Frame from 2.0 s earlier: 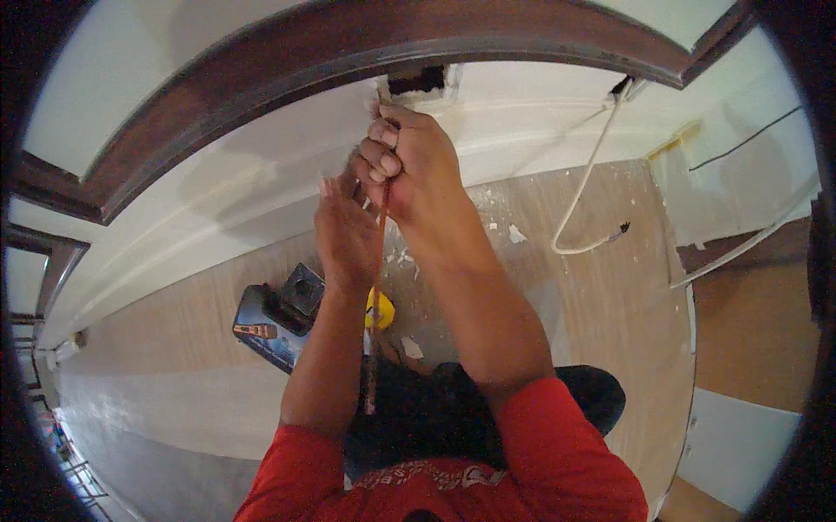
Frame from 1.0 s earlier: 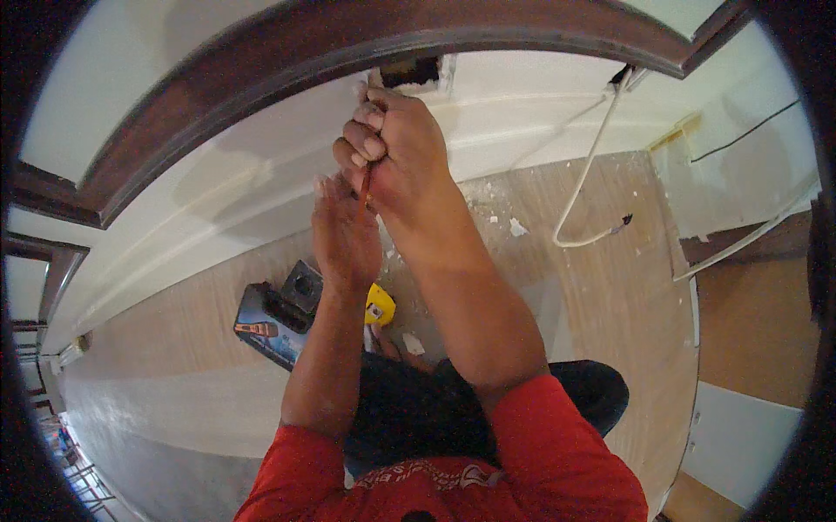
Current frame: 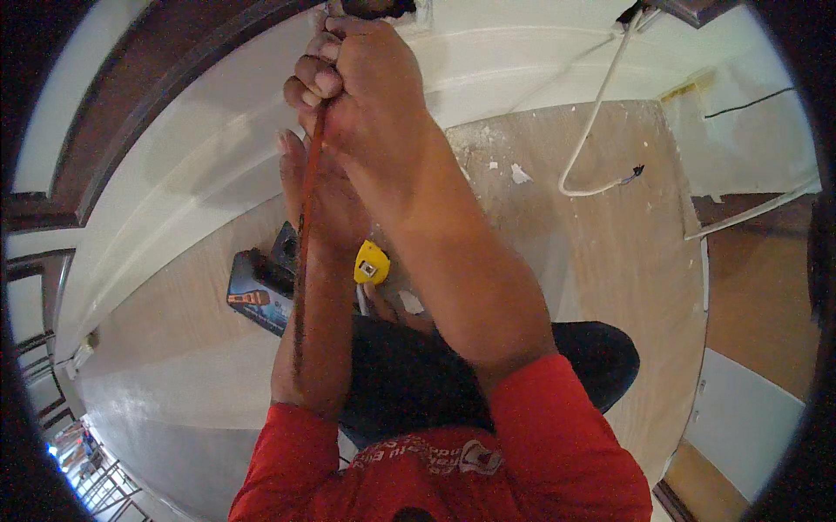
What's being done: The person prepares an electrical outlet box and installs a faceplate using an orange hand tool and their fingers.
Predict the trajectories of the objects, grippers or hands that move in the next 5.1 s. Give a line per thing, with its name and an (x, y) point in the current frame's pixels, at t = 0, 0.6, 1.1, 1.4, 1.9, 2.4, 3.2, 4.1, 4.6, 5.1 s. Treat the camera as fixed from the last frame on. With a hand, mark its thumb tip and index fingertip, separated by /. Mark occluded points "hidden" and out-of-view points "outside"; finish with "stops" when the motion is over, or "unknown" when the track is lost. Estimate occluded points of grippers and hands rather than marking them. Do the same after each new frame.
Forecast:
orange hacksaw blade: (308, 189) (339, 200) (353, 204) (368, 198) (347, 201) (325, 189) (369, 184) (394, 180) (376, 186) (375, 182)
left hand: (268, 143)/(330, 89) (263, 140)/(333, 103) (258, 138)/(328, 92) (259, 142)/(331, 96) (277, 136)/(335, 101) (278, 140)/(331, 95) (265, 138)/(337, 89) (250, 143)/(312, 89) (254, 142)/(302, 94) (245, 144)/(273, 99)
right hand: (332, 30)/(334, 34) (339, 34)/(330, 41) (347, 28)/(336, 38) (343, 25)/(336, 34) (335, 30)/(330, 31) (334, 25)/(343, 29) (333, 35)/(325, 55) (350, 18)/(340, 40) (341, 24)/(327, 49) (346, 13)/(325, 35)

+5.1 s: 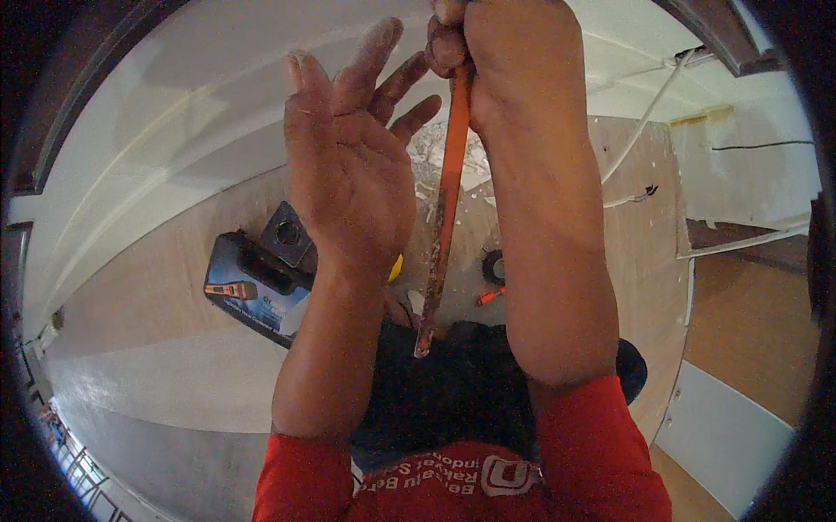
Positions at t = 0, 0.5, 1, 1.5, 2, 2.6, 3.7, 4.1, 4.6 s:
orange hacksaw blade: (452, 170) (482, 164) (526, 170) (498, 171) (487, 170) (483, 166) (507, 185) (478, 157) (492, 157)
left hand: (272, 86)/(327, 31) (276, 83)/(333, 28) (294, 81)/(354, 35) (319, 77)/(391, 48) (308, 91)/(395, 55) (316, 90)/(400, 61) (351, 83)/(405, 62) (293, 86)/(371, 42) (314, 74)/(374, 35)

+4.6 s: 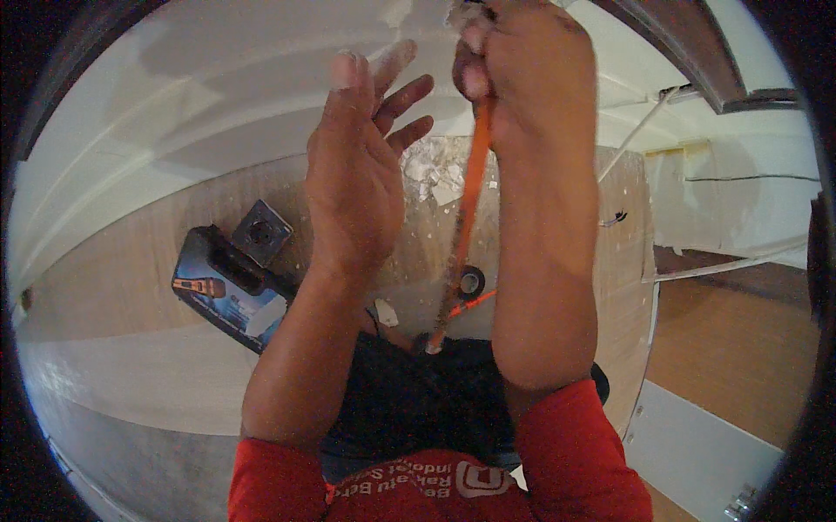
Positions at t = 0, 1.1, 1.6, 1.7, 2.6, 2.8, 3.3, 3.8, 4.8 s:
orange hacksaw blade: (475, 176) (481, 22) (483, 69) (454, 119) (430, 73) (420, 114) (448, 103) (439, 125) (427, 120)
left hand: (317, 76)/(377, 44) (309, 72)/(364, 53) (294, 74)/(362, 55) (296, 76)/(358, 56) (312, 76)/(361, 61) (287, 76)/(336, 56) (287, 79)/(341, 59) (280, 81)/(325, 56) (275, 83)/(346, 63)
right hand: outside/(459, 1) outside (458, 46)/(451, 64) (433, 88)/(434, 105) outside/(452, 1) (453, 16)/(442, 23) outside/(452, 4) (445, 13)/(449, 16) (416, 68)/(423, 64)

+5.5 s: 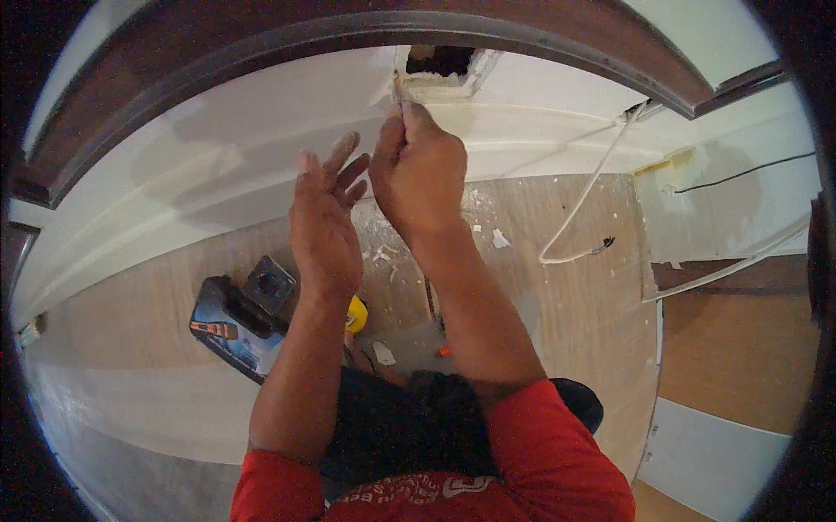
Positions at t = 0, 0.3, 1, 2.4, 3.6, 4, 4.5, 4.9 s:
left hand: (298, 163)/(338, 139) (348, 170)/(366, 133) (436, 204)/(382, 122) (433, 187)/(382, 119) (435, 180)/(381, 121) (431, 185)/(378, 127) stops
right hand: (393, 123)/(397, 136) (400, 124)/(391, 138) (373, 136)/(387, 137) (374, 144)/(387, 134) (377, 144)/(389, 141) (376, 147)/(386, 146) (380, 142)/(390, 142) (377, 151)/(386, 153)

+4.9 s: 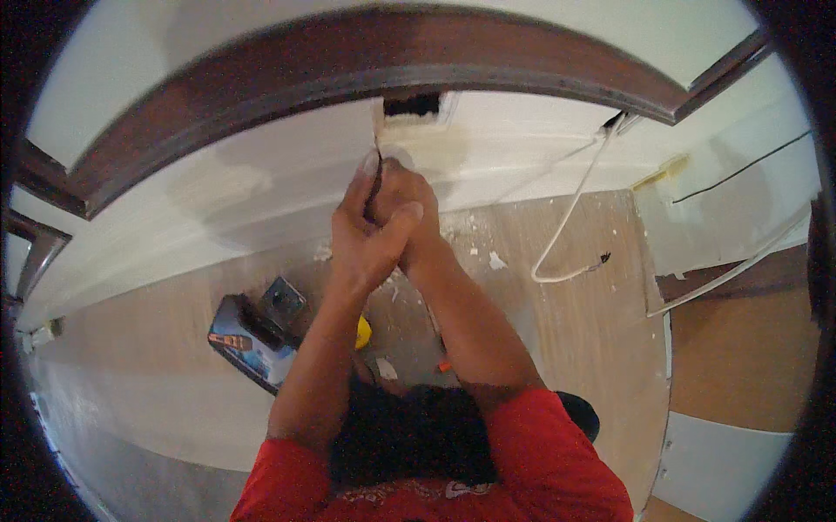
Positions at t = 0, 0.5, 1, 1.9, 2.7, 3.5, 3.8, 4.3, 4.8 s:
left hand: (411, 204)/(370, 164) (418, 206)/(372, 145) (415, 208)/(370, 159) (415, 201)/(372, 153) (417, 194)/(370, 135) (414, 195)/(371, 142) (410, 198)/(363, 141) (410, 203)/(372, 151) (410, 200)/(370, 146)
right hand: (370, 182)/(379, 183) (368, 165)/(381, 161) (364, 175)/(378, 169) (369, 179)/(382, 171) (363, 156)/(378, 146) (366, 165)/(382, 157) (358, 167)/(376, 158) (362, 177)/(377, 165) (363, 169)/(378, 162)

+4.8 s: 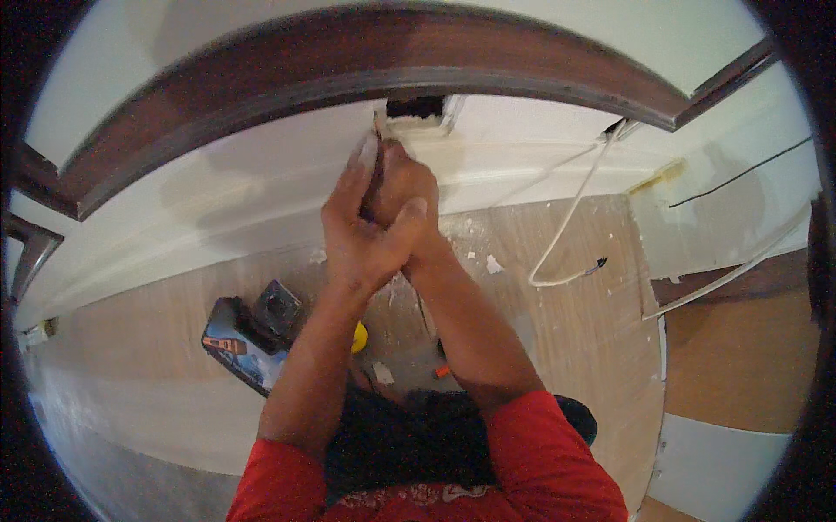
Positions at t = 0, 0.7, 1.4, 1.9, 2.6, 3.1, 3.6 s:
orange hacksaw blade: (404, 232) (408, 238) (411, 236) (447, 213) (449, 218) (460, 217) (461, 214)
left hand: (411, 203)/(370, 147) (417, 208)/(374, 160) (416, 206)/(380, 170) (352, 181)/(352, 167) (340, 183)/(348, 167) stops
right hand: (362, 170)/(377, 163) (366, 181)/(380, 174) (372, 173)/(382, 177) (409, 172)/(414, 175) (398, 175)/(408, 183) (407, 155)/(415, 151) (397, 152)/(409, 148)

